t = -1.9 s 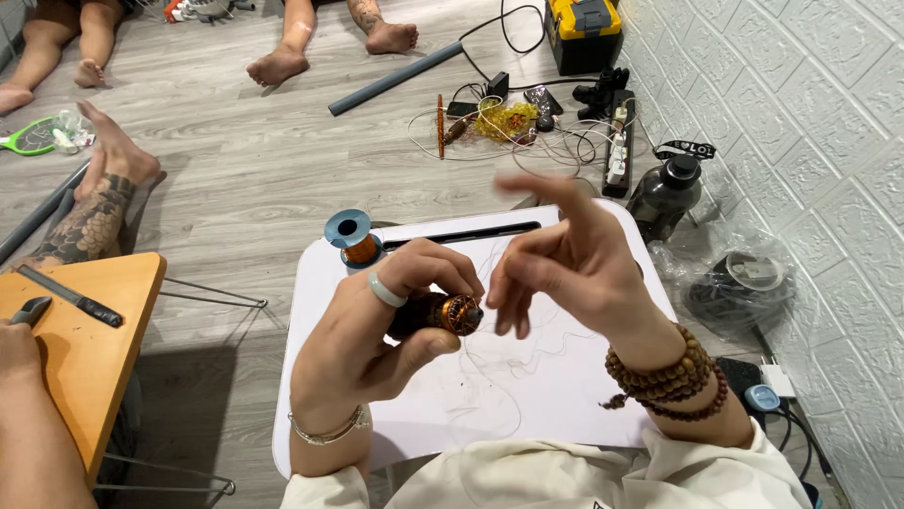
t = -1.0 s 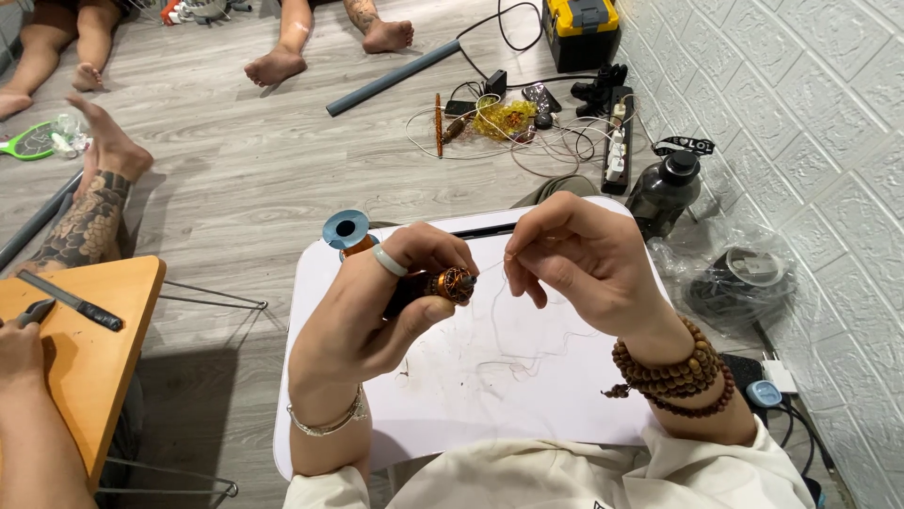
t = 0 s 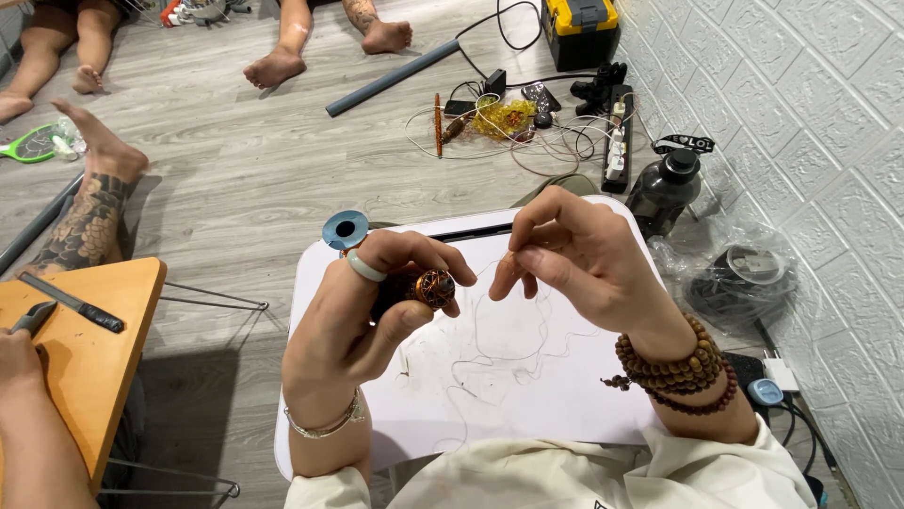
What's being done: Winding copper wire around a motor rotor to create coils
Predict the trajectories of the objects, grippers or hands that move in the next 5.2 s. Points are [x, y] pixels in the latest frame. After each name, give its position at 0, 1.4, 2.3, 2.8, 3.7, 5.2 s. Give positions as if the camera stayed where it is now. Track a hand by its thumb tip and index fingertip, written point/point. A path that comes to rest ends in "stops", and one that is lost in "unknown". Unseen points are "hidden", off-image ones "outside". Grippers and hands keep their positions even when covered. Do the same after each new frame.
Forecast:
motor rotor with copper windings: [418, 290] [421, 279] [402, 282] [390, 277] [434, 284] [399, 292]
thin copper wire strand: [501, 339] [472, 334] [511, 315] [521, 319] [521, 329] [522, 312]
left hand: [435, 306]/[440, 261] [437, 296]/[438, 256] [416, 293]/[416, 253] [401, 287]/[403, 251] [458, 302]/[463, 259] [414, 304]/[420, 266]
right hand: [524, 261]/[524, 247] [486, 288]/[515, 285] [507, 277]/[514, 271] [507, 241]/[501, 227] [508, 252]/[501, 245] [521, 230]/[532, 181]

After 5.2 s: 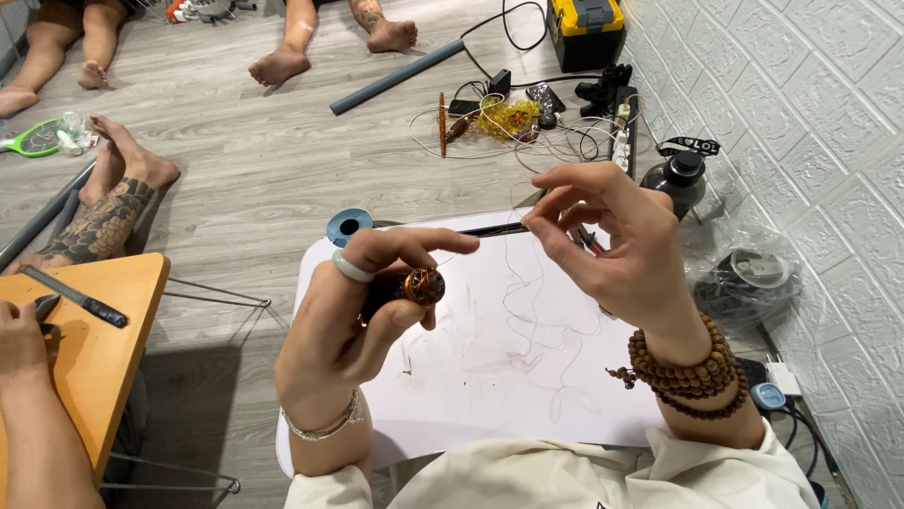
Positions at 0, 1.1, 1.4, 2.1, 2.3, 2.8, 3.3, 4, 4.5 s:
motor rotor with copper windings: [407, 288] [440, 264] [441, 271] [442, 265] [442, 265] [445, 264] [446, 263] [448, 267] [469, 298]
thin copper wire strand: [528, 311] [541, 366] [547, 363] [547, 370] [543, 373] [549, 373] [548, 370] [547, 368] [550, 355]
left hand: [422, 300]/[428, 263] [459, 273]/[461, 249] [470, 293]/[474, 249] [458, 284]/[474, 255] [457, 286]/[475, 255] [455, 284]/[485, 256] [460, 287]/[482, 252] [450, 285]/[486, 255] [478, 319]/[487, 264]
right hand: [528, 229]/[540, 180] [489, 270]/[481, 263] [491, 262]/[486, 253] [492, 286]/[486, 265] [493, 285]/[489, 270] [497, 277]/[493, 267] [496, 279]/[491, 263] [494, 272]/[491, 263] [496, 255]/[490, 250]

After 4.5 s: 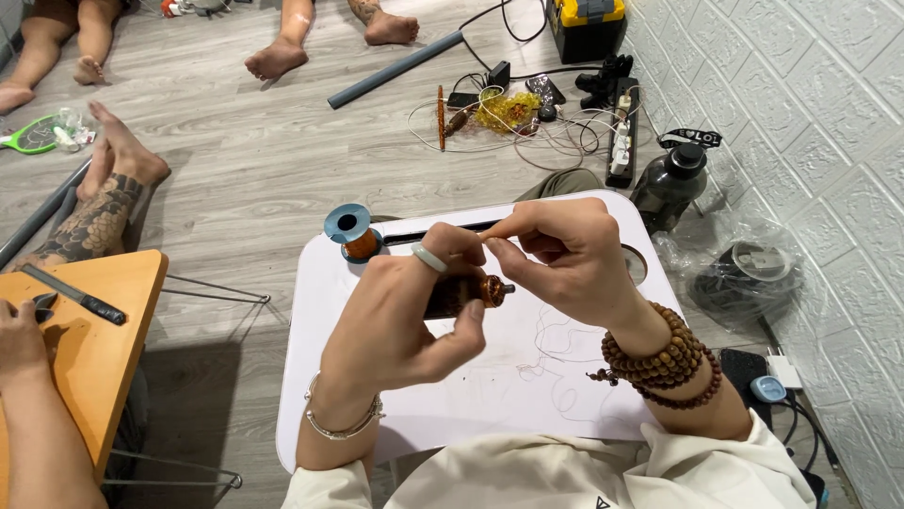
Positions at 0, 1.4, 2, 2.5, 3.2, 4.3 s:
motor rotor with copper windings: [465, 294] [469, 308] [465, 302] [457, 301] [435, 248] [452, 257]
thin copper wire strand: [548, 351] [548, 351] [549, 351] [550, 351] [544, 355] [526, 353]
left hand: [474, 315]/[482, 259] [484, 329]/[485, 296] [480, 330]/[479, 289] [481, 326]/[481, 288] [456, 262]/[459, 213] [470, 272]/[465, 246]
right hand: [493, 250]/[486, 245] [498, 265]/[496, 261] [496, 263]/[494, 259] [499, 263]/[495, 255] [489, 270]/[481, 256] [496, 259]/[485, 256]

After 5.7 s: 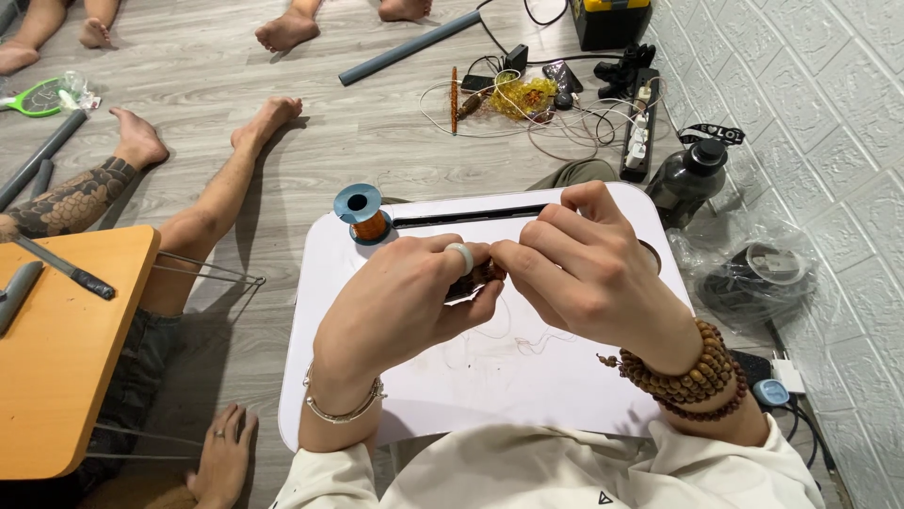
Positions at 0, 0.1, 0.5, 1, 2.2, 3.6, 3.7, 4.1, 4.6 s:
motor rotor with copper windings: [470, 280] [476, 283] [476, 283] [477, 295] [485, 314] [472, 313] [464, 306] [461, 301] [448, 278]
thin copper wire strand: [511, 336] [511, 340] [509, 339] [517, 344] [527, 332] [519, 355] [522, 353] [512, 352] [513, 352]
left hand: [489, 288]/[458, 294] [490, 298]/[478, 289] [488, 299]/[478, 289] [493, 312]/[483, 301] [498, 332]/[500, 313] [493, 335]/[491, 288] [491, 329]/[483, 275] [491, 323]/[477, 272] [479, 301]/[465, 249]
right hand: [505, 250]/[492, 246] [504, 247]/[497, 245] [502, 249]/[498, 247] [504, 247]/[503, 250] [497, 248]/[506, 248] [503, 280]/[504, 278] [504, 280]/[502, 277] [495, 277]/[495, 273] [498, 284]/[502, 279]

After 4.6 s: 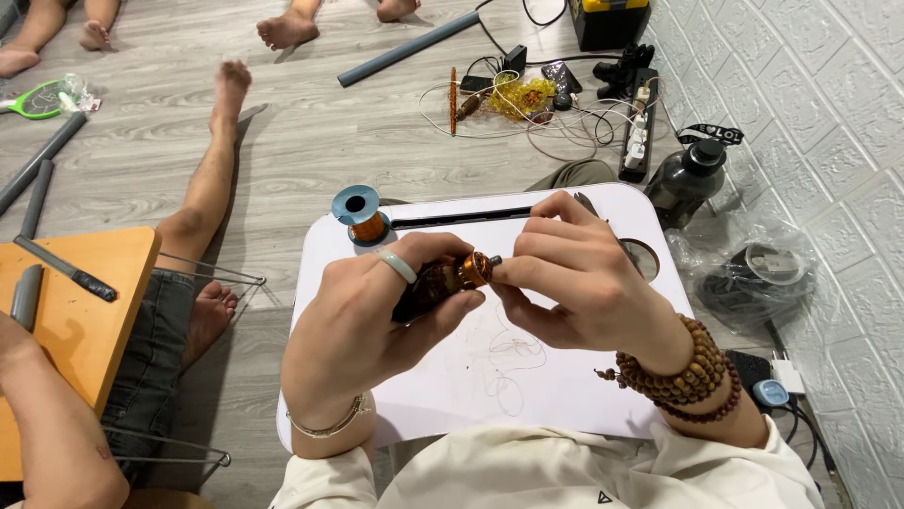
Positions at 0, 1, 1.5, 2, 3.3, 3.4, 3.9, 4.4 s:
motor rotor with copper windings: [445, 280] [462, 272] [467, 290] [472, 307] [478, 332] [478, 334] [466, 333] [462, 340]
thin copper wire strand: [511, 353] [510, 344] [509, 347] [511, 350] [513, 363] [507, 366] [535, 338] [529, 342]
left hand: [477, 303]/[462, 250] [487, 286]/[464, 270] [482, 308]/[467, 279] [486, 323]/[469, 300] [491, 353]/[499, 316] [489, 356]/[496, 317] [491, 355]/[485, 319] [486, 369]/[483, 328]
right hand: [496, 286]/[500, 280] [503, 270]/[498, 265] [497, 277]/[495, 274] [497, 277]/[494, 273] [517, 313]/[514, 305] [517, 314]/[514, 307] [519, 311]/[525, 299] [521, 315]/[531, 312]

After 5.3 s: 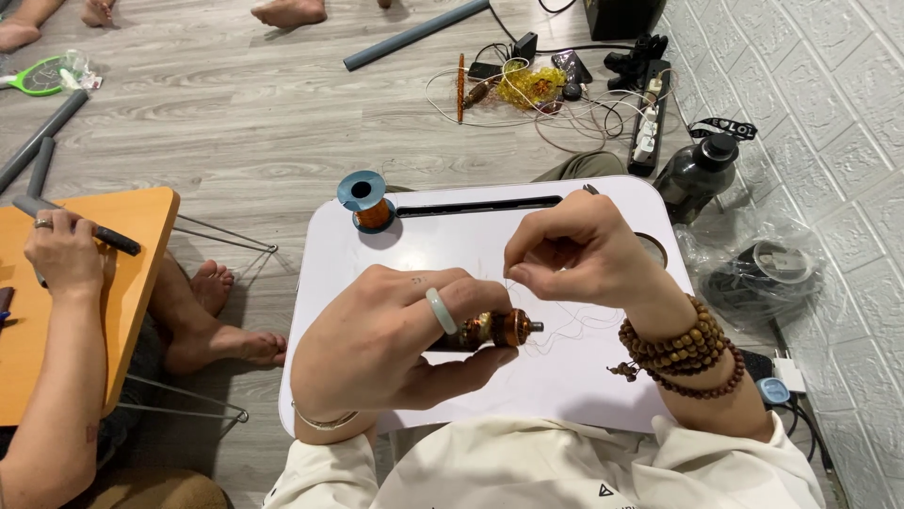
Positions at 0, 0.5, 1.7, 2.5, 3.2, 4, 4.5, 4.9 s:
motor rotor with copper windings: [480, 329] [442, 291] [444, 285] [428, 269] [473, 263] [484, 242] [486, 246] [487, 251]
thin copper wire strand: [558, 322] [571, 314] [575, 289] [534, 302] [558, 319] [556, 333] [570, 334] [569, 333]
left hand: [498, 357]/[506, 321] [478, 314]/[461, 259] [477, 307]/[464, 256] [459, 290]/[448, 240] [499, 289]/[494, 237] [496, 262]/[490, 230] [500, 270]/[497, 245] [500, 269]/[499, 245]
right hand: [516, 282]/[519, 278] [523, 261]/[529, 256] [516, 201]/[520, 201] [520, 231]/[490, 184] [512, 254]/[499, 231] [519, 239]/[522, 224] [521, 238]/[528, 232] [514, 237]/[510, 235]

